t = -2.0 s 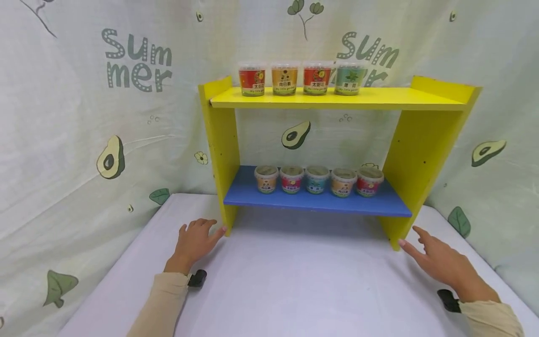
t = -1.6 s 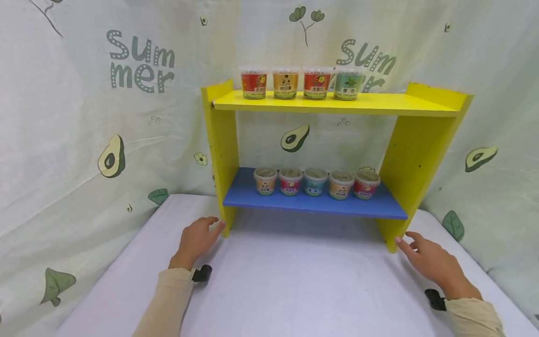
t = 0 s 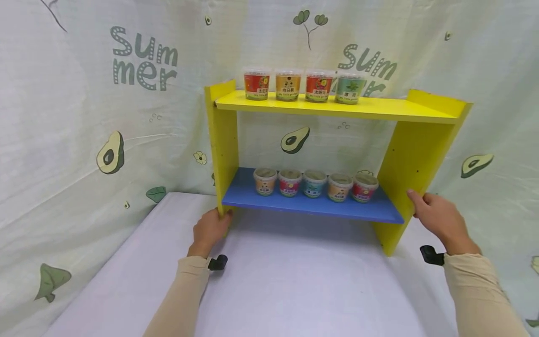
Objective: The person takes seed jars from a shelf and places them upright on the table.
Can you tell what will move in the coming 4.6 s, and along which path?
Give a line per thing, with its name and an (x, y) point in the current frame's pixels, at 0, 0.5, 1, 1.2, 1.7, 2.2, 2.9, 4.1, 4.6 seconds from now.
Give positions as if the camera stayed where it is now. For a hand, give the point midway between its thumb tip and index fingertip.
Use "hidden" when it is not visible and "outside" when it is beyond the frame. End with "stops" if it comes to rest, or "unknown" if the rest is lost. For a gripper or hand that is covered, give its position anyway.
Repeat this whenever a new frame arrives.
left hand: (226, 220) (223, 222) (223, 223) (224, 223) (225, 224) (225, 225) (223, 228) (220, 238) (219, 237)
right hand: (420, 204) (421, 203) (419, 204) (421, 204) (421, 205) (420, 207) (425, 212) (434, 217) (435, 218)

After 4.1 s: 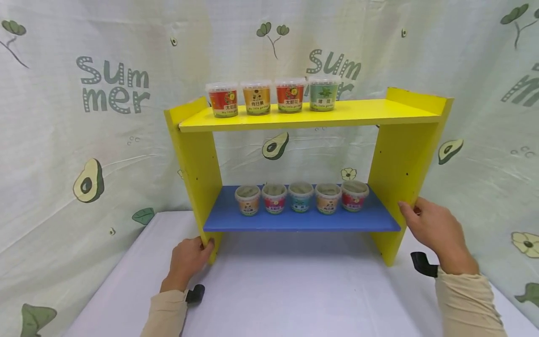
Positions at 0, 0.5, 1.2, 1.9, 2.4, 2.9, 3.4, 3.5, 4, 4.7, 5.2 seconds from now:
left hand: (206, 252) (205, 252) (206, 250) (204, 254) (204, 255) (204, 251) (202, 236) (199, 233) (202, 220) stops

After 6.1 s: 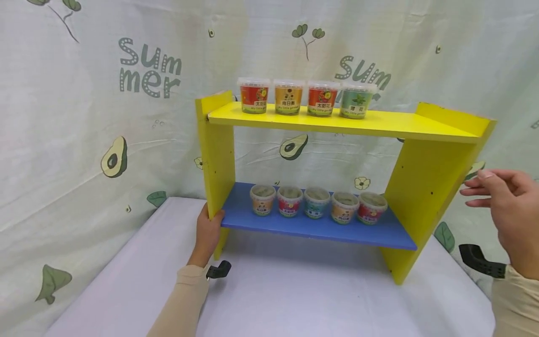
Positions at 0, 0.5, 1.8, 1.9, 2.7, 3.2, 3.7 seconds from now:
right hand: (489, 171) (491, 120) (395, 79) (388, 78) (362, 84) (358, 86) (363, 87)

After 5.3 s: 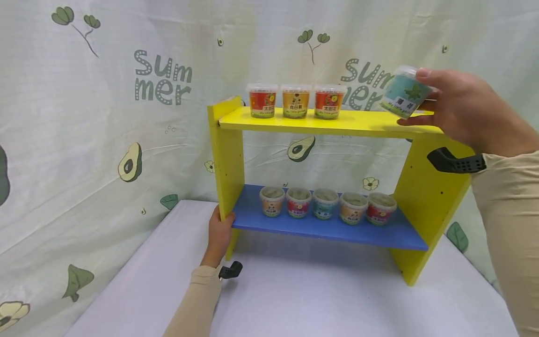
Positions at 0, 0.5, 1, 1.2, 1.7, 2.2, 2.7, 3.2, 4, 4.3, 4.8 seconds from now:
green-labelled seed jar: (405, 92) (413, 106) (397, 134) (391, 145) (357, 191) (329, 217) (300, 236) (288, 246) (271, 266) (268, 269) (265, 270)
right hand: (414, 78) (425, 87) unknown

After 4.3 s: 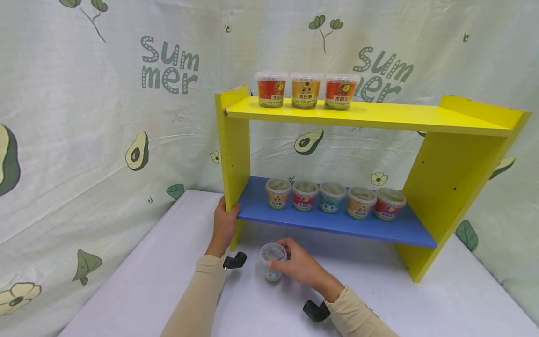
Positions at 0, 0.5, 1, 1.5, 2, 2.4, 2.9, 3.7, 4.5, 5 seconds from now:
right hand: (273, 257) (269, 256) (268, 258) (268, 257) (267, 256) (266, 256) (265, 253) (268, 251) (280, 246) (290, 242)

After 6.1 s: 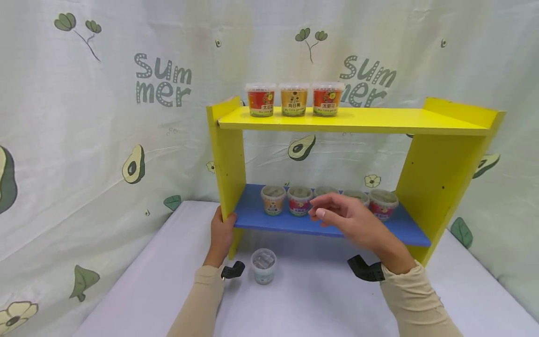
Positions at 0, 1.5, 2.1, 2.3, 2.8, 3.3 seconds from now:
right hand: (318, 212) (354, 78) (332, 82) (327, 88) stops

